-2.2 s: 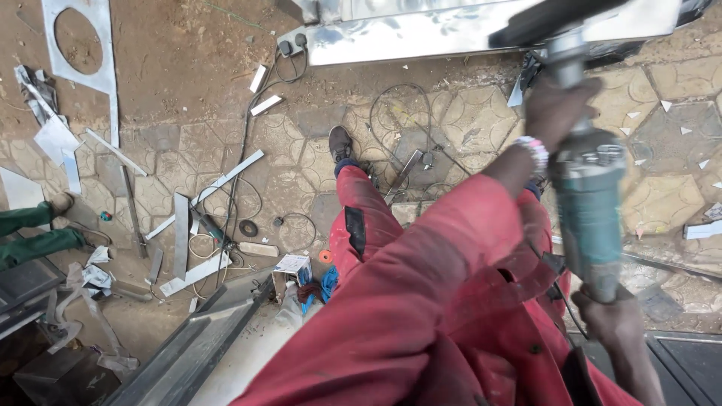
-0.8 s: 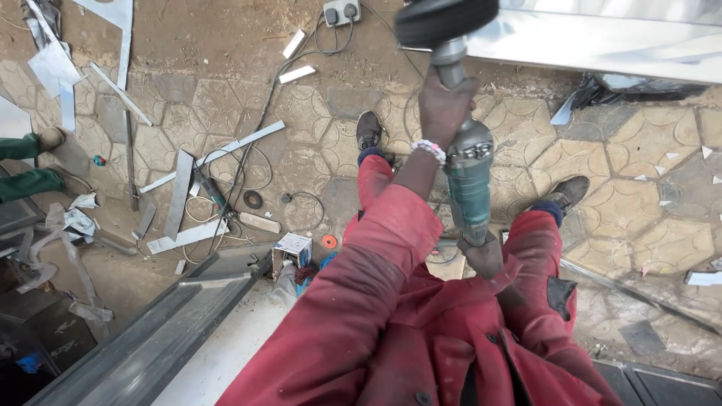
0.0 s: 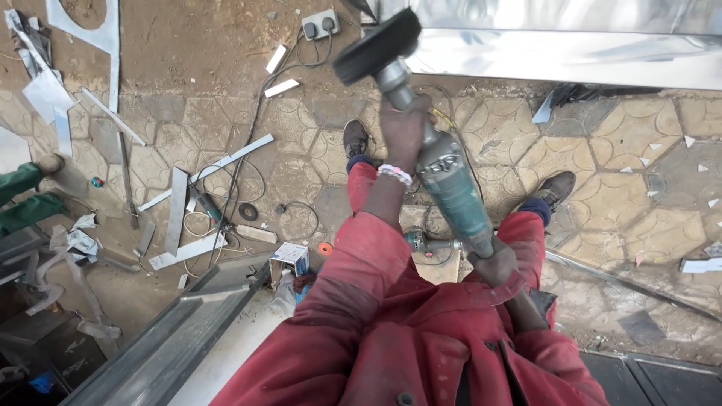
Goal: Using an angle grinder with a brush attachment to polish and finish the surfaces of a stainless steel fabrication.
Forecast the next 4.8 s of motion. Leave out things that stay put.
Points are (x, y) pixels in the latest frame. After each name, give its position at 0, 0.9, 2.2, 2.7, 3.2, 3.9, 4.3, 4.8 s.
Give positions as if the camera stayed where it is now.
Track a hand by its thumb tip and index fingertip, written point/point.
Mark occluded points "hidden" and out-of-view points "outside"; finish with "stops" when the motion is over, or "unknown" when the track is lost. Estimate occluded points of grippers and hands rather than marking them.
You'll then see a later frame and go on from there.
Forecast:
teal grinder with black polishing wheel: (442, 166) (483, 187) (650, 228) (456, 167) (613, 166) (677, 175) (623, 143) (589, 158)
left hand: (429, 99)/(416, 93) (491, 115)/(477, 108) (711, 153)/(680, 141) (466, 96)/(452, 85) (644, 89)/(621, 82) outside/(691, 98) (649, 82)/(612, 78) (614, 102)/(589, 94)
right hand: (469, 247)/(480, 242) (503, 283)/(516, 284) (562, 339)/(573, 343) (489, 301)/(486, 292) (562, 336)/(563, 342) (608, 350)/(606, 357) (592, 338)/(591, 341) (588, 361)/(596, 367)

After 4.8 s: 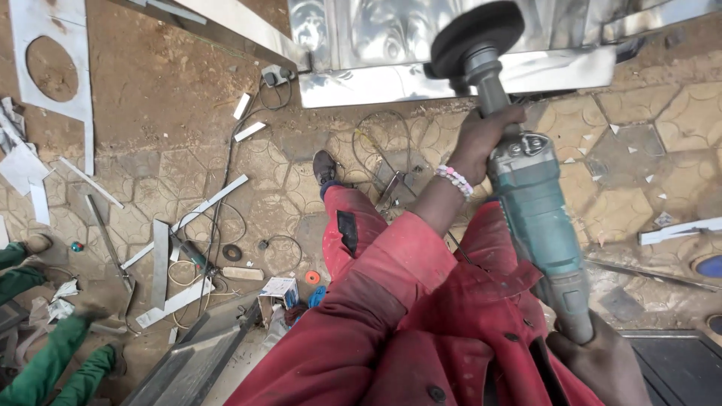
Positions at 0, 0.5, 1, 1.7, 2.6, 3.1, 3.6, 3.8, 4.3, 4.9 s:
teal grinder with black polishing wheel: (522, 161) (586, 194) (596, 205) (437, 180) (410, 186) (533, 200) (467, 192) (395, 186) (603, 203) (438, 184)
left hand: (530, 114)/(514, 110) (602, 145)/(590, 136) (616, 136)/(605, 132) (426, 119)/(416, 116) (386, 128)/(373, 127) (533, 129)/(522, 124) (463, 126)/(453, 119) (378, 123)/(364, 121) (628, 126)/(613, 126) (427, 119)/(414, 117)
right hand: (557, 338)/(566, 344) (576, 347)/(585, 348) (577, 341)/(583, 342) (492, 293)/(492, 290) (472, 282)/(475, 277) (548, 318)/(552, 315) (501, 302)/(504, 292) (462, 287)/(461, 276) (565, 325)/(569, 331) (494, 297)/(497, 299)

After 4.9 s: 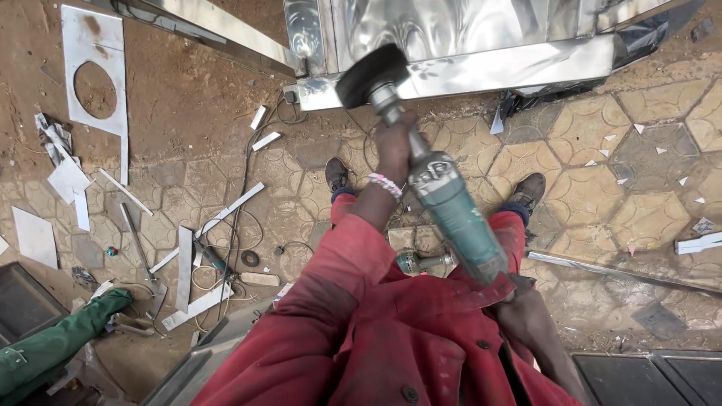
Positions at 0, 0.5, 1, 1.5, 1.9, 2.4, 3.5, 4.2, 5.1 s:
teal grinder with black polishing wheel: (435, 180) (533, 185) (488, 161) (458, 179) (425, 175) (603, 205) (576, 195) (564, 207) (563, 195)
left hand: (421, 116)/(410, 115) (537, 109)/(528, 108) (482, 95)/(473, 99) (447, 113)/(435, 110) (407, 115)/(396, 118) (623, 129)/(599, 127) (605, 122)/(582, 115) (593, 133)/(574, 128) (590, 123)/(571, 120)
right hand: (496, 298)/(501, 300) (541, 319)/(546, 317) (512, 297)/(518, 298) (502, 303)/(506, 300) (489, 293)/(498, 288) (575, 335)/(581, 340) (540, 318)/(545, 319) (537, 318)/(540, 324) (531, 298)/(539, 304)

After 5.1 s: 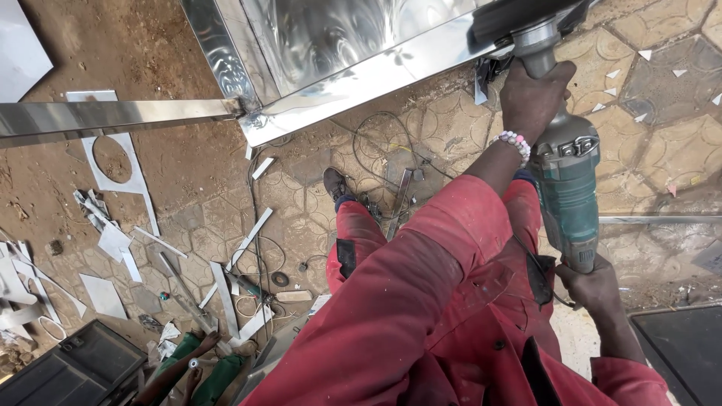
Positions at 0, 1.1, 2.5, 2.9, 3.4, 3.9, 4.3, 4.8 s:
teal grinder with black polishing wheel: (563, 156) (508, 176) (475, 148) (534, 142) (407, 175) (384, 171) (381, 172) (278, 248)
left hand: (566, 73)/(549, 72) (492, 99)/(476, 95) (460, 73)/(449, 75) (515, 63)/(504, 66) (366, 121)/(359, 120) (336, 119)/(334, 121) (326, 143)/(321, 143) (214, 237)/(216, 238)
right hand: (559, 271)/(568, 276) (541, 281)/(546, 274) (535, 291)/(543, 288) (577, 301)/(586, 304) (497, 273)/(500, 258) (482, 255)/(490, 249) (488, 235)/(511, 234) (396, 265)/(406, 244)

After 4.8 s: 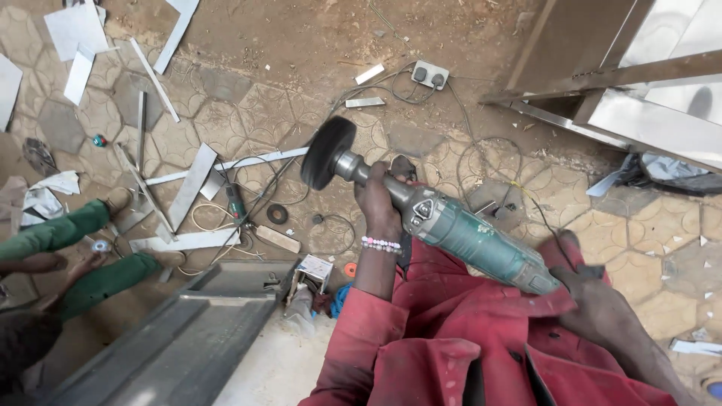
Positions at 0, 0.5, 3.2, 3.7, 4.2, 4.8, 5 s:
teal grinder with black polishing wheel: (432, 217) (395, 176) (535, 172) (525, 185) (507, 177) (490, 143) (483, 147)
left hand: (391, 164)/(380, 165) (343, 107)/(320, 106) (577, 135)/(560, 136) (568, 155)/(557, 164) (571, 146)/(555, 165) (557, 111)/(538, 122) (551, 116)/(528, 130)
right hand: (546, 304)/(555, 289) (517, 261)/(528, 247) unknown

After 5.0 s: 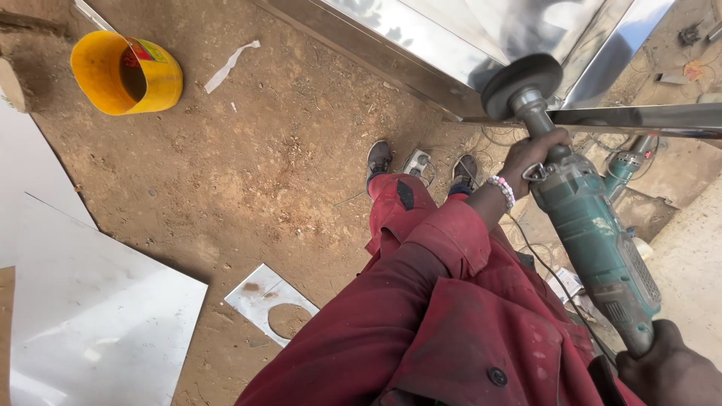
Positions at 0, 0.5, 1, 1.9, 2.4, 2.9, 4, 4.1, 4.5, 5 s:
teal grinder with black polishing wheel: (569, 188) (549, 188) (524, 176) (471, 215) (444, 232) (434, 241) (424, 249) (421, 250) (417, 246) (414, 243)
small blue polishing compound piece: hidden hidden hidden hidden (421, 183) (531, 91) (541, 85) (549, 80) stops
left hand: (570, 140)/(562, 145) (552, 141)/(543, 141) (528, 129)/(517, 127) (461, 174)/(462, 166) (427, 196)/(421, 191) (404, 207)/(407, 183) (388, 217)/(391, 201) (385, 219)/(390, 202) (381, 215)/(386, 199) (378, 212)/(384, 196)
right hand: (623, 356)/(653, 344) (597, 351)/(622, 348) (576, 335)/(599, 327) (558, 204)/(557, 188) (425, 190)/(418, 176) (517, 100)/(523, 88) (540, 92)/(551, 93) (544, 91)/(554, 89) (537, 91)/(560, 97) (542, 96)/(560, 94)

